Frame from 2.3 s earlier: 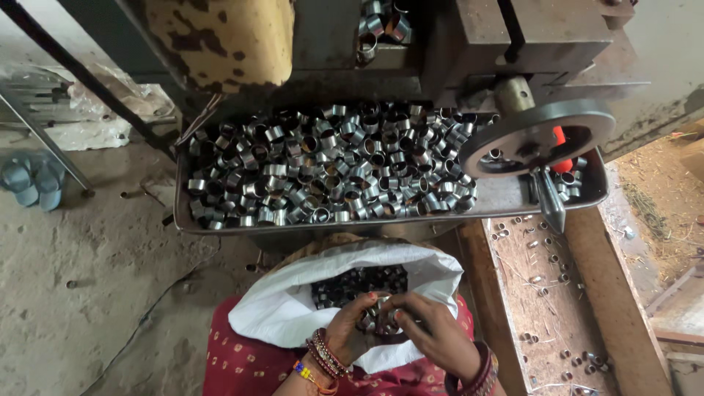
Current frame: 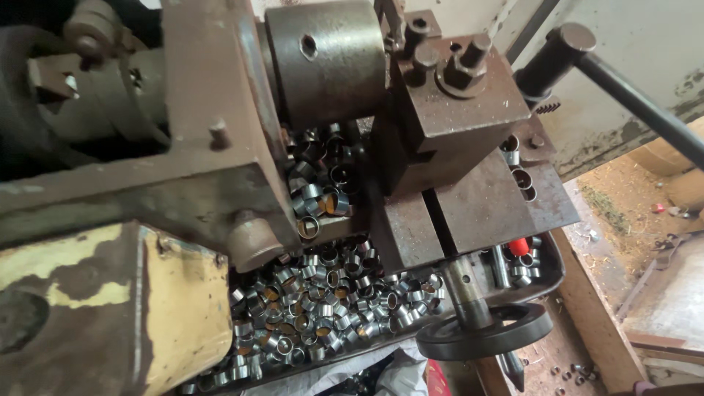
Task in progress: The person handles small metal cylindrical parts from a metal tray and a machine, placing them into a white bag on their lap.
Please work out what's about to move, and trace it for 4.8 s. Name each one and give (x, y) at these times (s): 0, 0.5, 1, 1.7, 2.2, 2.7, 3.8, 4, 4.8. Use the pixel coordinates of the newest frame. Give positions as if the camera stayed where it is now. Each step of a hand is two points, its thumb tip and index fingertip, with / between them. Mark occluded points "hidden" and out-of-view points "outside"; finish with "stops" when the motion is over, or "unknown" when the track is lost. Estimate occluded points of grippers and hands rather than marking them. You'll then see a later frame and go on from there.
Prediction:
left hand: (392, 375)/(408, 382) (396, 384)/(413, 388) (352, 387)/(367, 379) outside outside outside outside outside outside
right hand: (622, 89)/(626, 87) (669, 81)/(668, 78) (674, 280)/(664, 262) outside outside outside outside outside outside

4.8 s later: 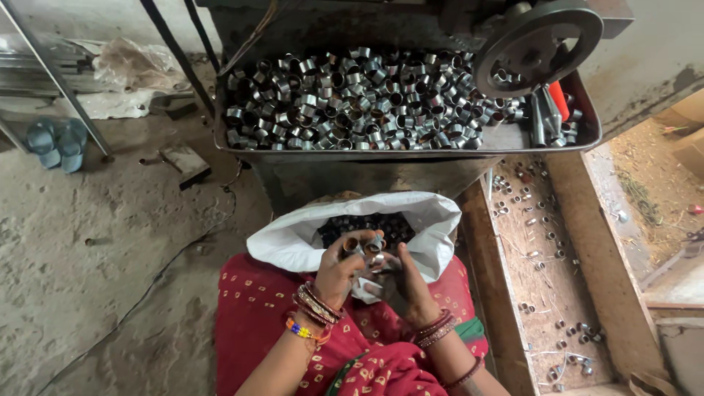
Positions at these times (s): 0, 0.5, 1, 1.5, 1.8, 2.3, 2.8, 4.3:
handful of shiny metal rings: (364, 251) (377, 265) (391, 261) (336, 281) (333, 283) (349, 270) (360, 267) hidden
left hand: (362, 262)/(374, 235) (373, 268)/(386, 248) (342, 250)/(348, 229) (340, 288)/(349, 270) (335, 290)/(345, 268) (346, 255)/(359, 242) (353, 246)/(372, 244) (339, 304)/(336, 288)
right hand: (403, 247)/(378, 256) (400, 242)/(378, 248) (418, 235)/(384, 236) (422, 208)/(393, 206) (394, 234)/(386, 232) (417, 223)/(406, 223) (398, 232)/(398, 208) (450, 132)/(483, 109)

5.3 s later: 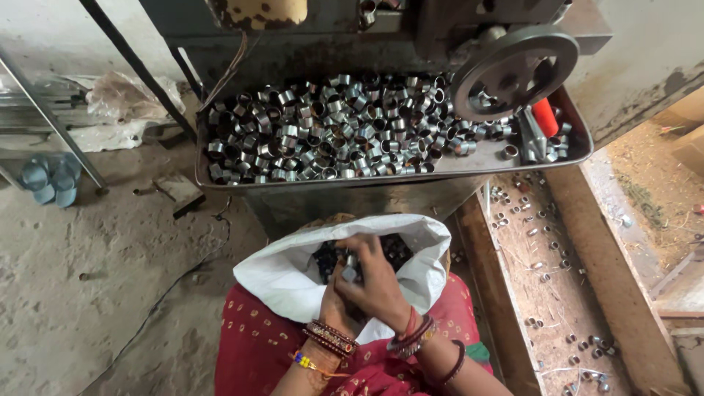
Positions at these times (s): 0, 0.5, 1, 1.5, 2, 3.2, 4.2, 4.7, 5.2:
handful of shiny metal rings: (351, 270) (367, 299) (381, 291) (383, 296) (363, 299) (363, 303) (358, 302) (353, 303) (368, 303)
handful of shiny metal rings: hidden hidden hidden hidden hidden hidden (494, 135) (474, 176) (373, 260)
left hand: (339, 263)/(359, 264) (349, 273)/(373, 274) (373, 281)/(392, 276) (375, 287)/(387, 290) (354, 279)/(375, 275) (352, 282)/(370, 282) (352, 279)/(364, 282) (344, 273)/(370, 276) (361, 278)/(377, 281)
right hand: (342, 279)/(344, 245) (431, 242)/(412, 224) (400, 273)/(384, 255) (393, 280)/(379, 260) (410, 266)/(406, 246) (419, 222)/(434, 197) (480, 150)/(494, 133) (480, 163)/(475, 152) (368, 274)/(361, 260)

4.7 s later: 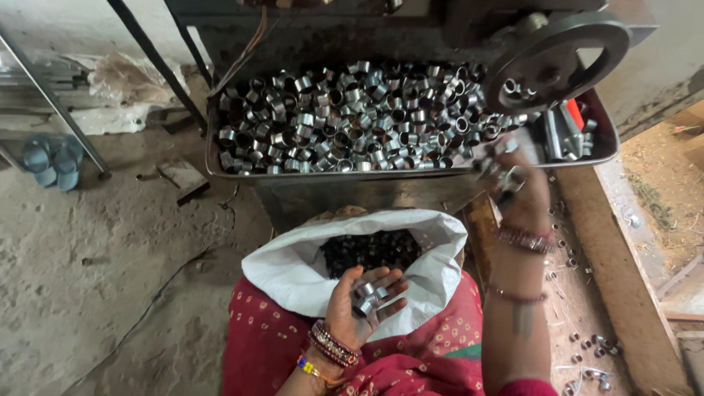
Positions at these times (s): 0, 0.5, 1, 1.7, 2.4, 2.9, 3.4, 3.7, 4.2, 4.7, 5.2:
handful of shiny metal rings: (366, 298) (382, 299) (374, 299) hidden hidden hidden hidden hidden hidden hidden hidden
handful of shiny metal rings: (498, 172) (387, 255) (412, 247) (420, 267) (363, 291) hidden hidden hidden hidden hidden hidden
handful of shiny metal rings: hidden hidden hidden hidden hidden hidden (488, 137) (472, 142) (490, 151) (350, 256) (373, 270)
left hand: (358, 268)/(385, 271) (375, 273)/(390, 276) (370, 276)/(389, 273) (366, 289)/(354, 269) (347, 277)/(367, 276) (359, 284)/(356, 276) (355, 285)/(355, 280) (362, 286)/(363, 281) (331, 264)/(344, 266) (339, 254)/(358, 248) (347, 252)/(375, 253)
right hand: (506, 158)/(500, 146) (382, 268)/(374, 254) (407, 249)/(404, 235) (420, 250)/(407, 244) (388, 273)/(364, 263) (485, 163)/(504, 146) (468, 128)/(494, 103) (458, 139)/(480, 118) (518, 105)/(517, 100) (343, 264)/(348, 249) (401, 257)/(403, 250)

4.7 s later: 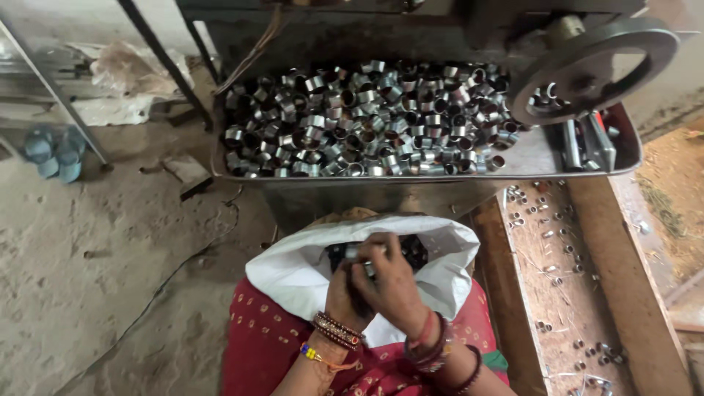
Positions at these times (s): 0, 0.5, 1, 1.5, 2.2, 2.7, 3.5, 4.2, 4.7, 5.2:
handful of shiny metal rings: (361, 260) (384, 274) (390, 273) (366, 288) (371, 287) (368, 284) (379, 286) (386, 287) (370, 267) hidden
handful of shiny metal rings: hidden hidden hidden hidden (474, 138) (489, 142) (407, 267) (439, 273) (532, 259) outside
left hand: (349, 257)/(367, 251) (358, 255)/(386, 257) (360, 253)/(375, 253) (354, 263)/(365, 268) (366, 274)/(381, 269) (363, 271)/(379, 267) (371, 258)/(386, 263) (379, 268)/(393, 268) (366, 269)/(363, 237) (334, 271)/(335, 249)
right hand: (355, 267)/(360, 252) (413, 263)/(414, 255) (395, 275)/(398, 264) (366, 303)/(372, 285) (434, 165)/(477, 112) (497, 117)/(502, 108) (402, 282)/(394, 264) (441, 268)/(424, 249) (559, 252)/(546, 231) outside

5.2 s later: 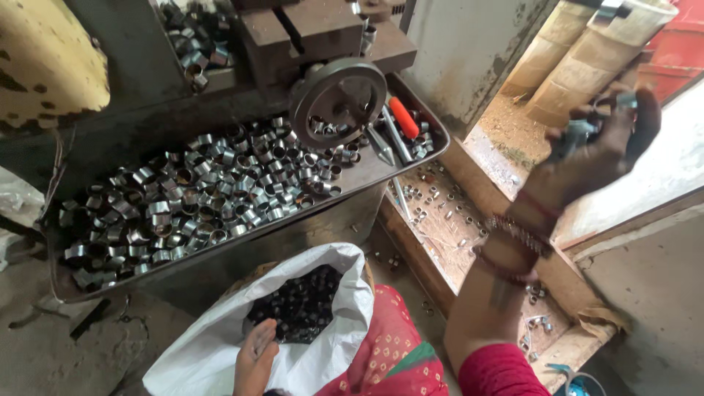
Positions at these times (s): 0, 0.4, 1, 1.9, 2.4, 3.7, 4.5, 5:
handful of shiny metal rings: (594, 126) (468, 102) (311, 325) (296, 346) (283, 337) (313, 358) (298, 374) (294, 356)
handful of shiny metal rings: hidden hidden hidden hidden hidden hidden (367, 167) (271, 316)
left hand: (274, 346)/(269, 322) (267, 348)/(265, 324) (286, 333)/(301, 315) (277, 327)/(298, 320) (291, 320)/(288, 313) (307, 338)/(319, 334) (289, 350)/(304, 346) (272, 334)/(288, 326)
right hand: (633, 111)/(646, 95) (488, 71)/(493, 58) (309, 322)/(294, 307) (290, 319)/(294, 301) (340, 266)/(320, 286) (354, 149)/(361, 134) (360, 143)/(359, 144) (268, 319)/(267, 302)

